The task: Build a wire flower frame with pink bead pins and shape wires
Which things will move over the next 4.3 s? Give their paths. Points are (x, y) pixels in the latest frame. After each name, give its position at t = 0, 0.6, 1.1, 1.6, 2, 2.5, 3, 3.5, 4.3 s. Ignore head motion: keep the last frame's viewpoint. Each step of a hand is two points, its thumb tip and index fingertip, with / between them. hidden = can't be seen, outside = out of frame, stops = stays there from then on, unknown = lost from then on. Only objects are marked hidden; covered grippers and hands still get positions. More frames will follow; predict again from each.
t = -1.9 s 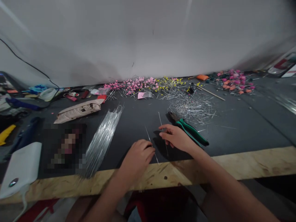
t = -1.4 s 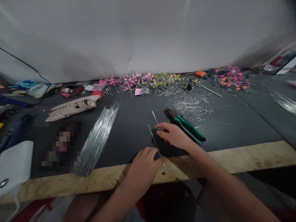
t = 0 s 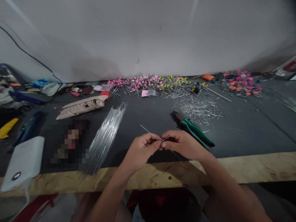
thin silver wire: (160, 141) (165, 137) (156, 116) (158, 112) (144, 126) (164, 138) (159, 139) (167, 144) (165, 137)
thin silver wire: (155, 145) (142, 142) (168, 135) (169, 133) (155, 115) (159, 117) (163, 119) (172, 128) (174, 126)
left hand: (162, 142)/(163, 143) (159, 141)/(161, 139) (167, 143)/(169, 140) (164, 140)/(165, 143) (147, 129)/(149, 130) (166, 139)/(167, 142) (152, 130)/(153, 132) (159, 136)/(160, 137) (163, 139)/(163, 139)
right hand: (162, 144)/(160, 145) (164, 138)/(161, 138) (176, 124)/(174, 122) (180, 122)/(177, 120) (164, 134)/(163, 138) (163, 136)/(159, 132) (164, 148)/(164, 147) (162, 142)/(161, 138) (165, 136)/(165, 137)

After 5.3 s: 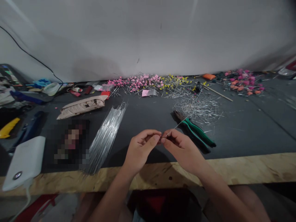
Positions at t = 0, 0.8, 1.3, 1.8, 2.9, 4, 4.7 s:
thin silver wire: (176, 126) (176, 131) (180, 129) (184, 128) (204, 133) (207, 138) (212, 141)
left hand: (158, 137)/(161, 134) (160, 138)/(160, 142) (161, 148)/(164, 133) (162, 150)/(164, 136) (168, 143)/(178, 135) (170, 152)/(177, 144) (171, 149)/(180, 140)
right hand: (162, 139)/(161, 142) (161, 144)/(160, 146) (165, 138)/(166, 138) (165, 143)/(164, 143) (173, 139)/(172, 139) (175, 144)/(177, 147) (176, 146)/(177, 147)

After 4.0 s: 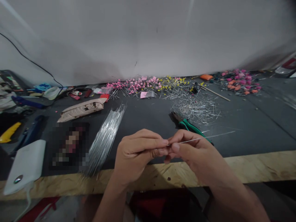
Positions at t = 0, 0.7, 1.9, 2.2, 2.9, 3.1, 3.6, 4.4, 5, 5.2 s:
thin silver wire: (200, 138) (204, 141) (203, 142) (203, 142) (206, 126) (208, 126) (200, 132) (202, 135) (203, 123) (204, 125)
left hand: (165, 153)/(170, 145) (167, 150)/(174, 141) (168, 150)/(174, 143) (165, 148)/(173, 144) (166, 137)/(171, 134) (162, 135)/(166, 130) (169, 142)/(170, 138) (170, 145)/(173, 140) (167, 140)/(175, 134) (165, 138)/(174, 135)
right hand: (170, 145)/(172, 147) (171, 147)/(171, 148) (172, 147)/(174, 148) (171, 147)/(174, 148) (173, 134)/(171, 133) (172, 135)/(168, 131) (168, 137)/(166, 140) (168, 143)/(167, 143) (176, 135)/(177, 136) (174, 135)/(175, 136)

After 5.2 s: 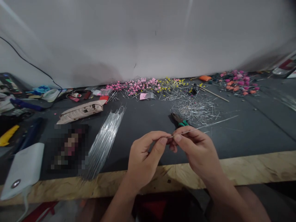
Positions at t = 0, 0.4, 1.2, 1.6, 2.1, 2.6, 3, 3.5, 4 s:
thin silver wire: hidden hidden (173, 165) (177, 168) (180, 168) (185, 176) (181, 181) (187, 180) (187, 179)
thin silver wire: (203, 128) (200, 128) (209, 134) (202, 132) (200, 132) (199, 132) (203, 132) (198, 131) (198, 129)
left hand: (164, 141)/(174, 138) (165, 140)/(172, 139) (164, 144)/(172, 140) (168, 149)/(175, 145) (168, 149)/(174, 146) (168, 149)/(174, 143) (168, 150)/(172, 146) (166, 146)/(169, 144) (163, 145)/(169, 142)
right hand: (173, 137)/(174, 139) (172, 137)/(174, 139) (171, 138)/(173, 142) (171, 137)/(174, 141) (172, 138)/(174, 141) (171, 140)/(173, 143) (168, 142)/(170, 146) (168, 143)/(170, 147) (168, 140)/(169, 144)

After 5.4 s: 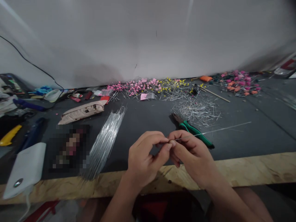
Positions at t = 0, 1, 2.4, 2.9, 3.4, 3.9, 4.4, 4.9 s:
thin silver wire: (208, 132) (204, 131) (209, 130) (215, 135) (219, 136) (226, 149) (229, 144) (211, 124)
left hand: (167, 145)/(168, 144) (167, 149)/(176, 142) (159, 147)/(174, 142) (168, 150)/(176, 144) (170, 147)/(173, 142) (170, 148)/(173, 149) (172, 148)/(178, 150) (172, 148)/(178, 137)
right hand: (168, 142)/(169, 146) (171, 144)/(170, 149) (174, 146)/(172, 149) (176, 148)/(176, 151) (176, 146)/(174, 149) (176, 145)/(174, 147) (177, 144)/(176, 146) (181, 137)/(178, 137)

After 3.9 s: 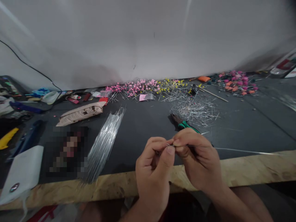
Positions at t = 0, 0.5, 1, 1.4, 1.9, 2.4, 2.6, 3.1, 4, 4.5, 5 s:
thin silver wire: (224, 149) (227, 145) (209, 125) (203, 124) (215, 140) (223, 149) (223, 149) (214, 140) (221, 149) (228, 166) (231, 182)
left hand: (169, 149)/(172, 150) (171, 149)/(177, 151) (171, 149)/(177, 138) (166, 146)/(172, 141) (165, 149)/(171, 147) (164, 150)/(171, 149) (165, 151)/(172, 149) (165, 153)/(172, 147) (166, 152)/(170, 149) (166, 154)/(168, 153) (166, 151)/(163, 161)
right hand: (175, 146)/(173, 148) (176, 145)/(175, 147) (179, 138)/(177, 138) (175, 138)/(173, 141) (171, 148)/(172, 145) (171, 151)/(174, 149) (172, 150)/(178, 149) (173, 149)/(175, 146) (172, 150)/(187, 152) (174, 154)/(198, 161) (174, 166)/(205, 178)

